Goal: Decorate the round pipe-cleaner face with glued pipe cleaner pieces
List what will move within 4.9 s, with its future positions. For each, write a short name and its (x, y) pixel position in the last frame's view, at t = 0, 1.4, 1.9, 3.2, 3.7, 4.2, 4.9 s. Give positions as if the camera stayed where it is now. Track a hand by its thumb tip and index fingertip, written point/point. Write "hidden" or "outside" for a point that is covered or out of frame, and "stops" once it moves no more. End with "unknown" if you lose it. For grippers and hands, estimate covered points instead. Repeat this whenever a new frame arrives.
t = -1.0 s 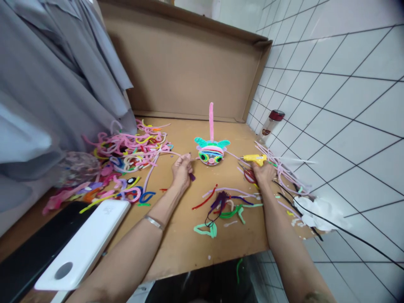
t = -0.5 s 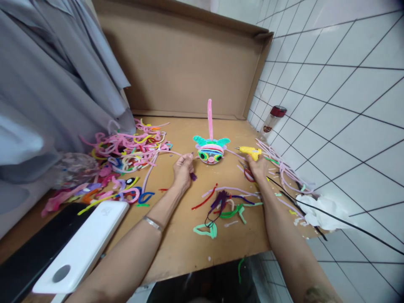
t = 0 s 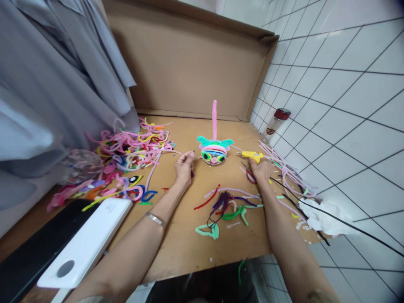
yellow hot glue gun: (252, 156) (243, 162) stops
left hand: (195, 153)/(192, 155) (201, 146)/(200, 147) (201, 146)/(201, 147) (201, 148)/(201, 147) stops
right hand: (251, 159)/(258, 162) (217, 158)/(215, 153) stops

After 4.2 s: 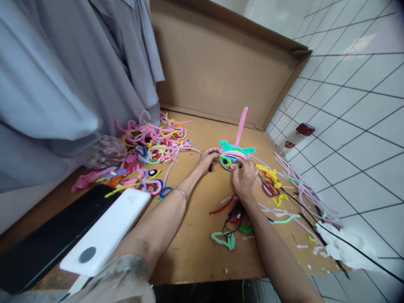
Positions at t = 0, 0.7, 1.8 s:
right hand: (237, 166)/(235, 162) (237, 165)/(236, 160) (256, 160)/(259, 154)

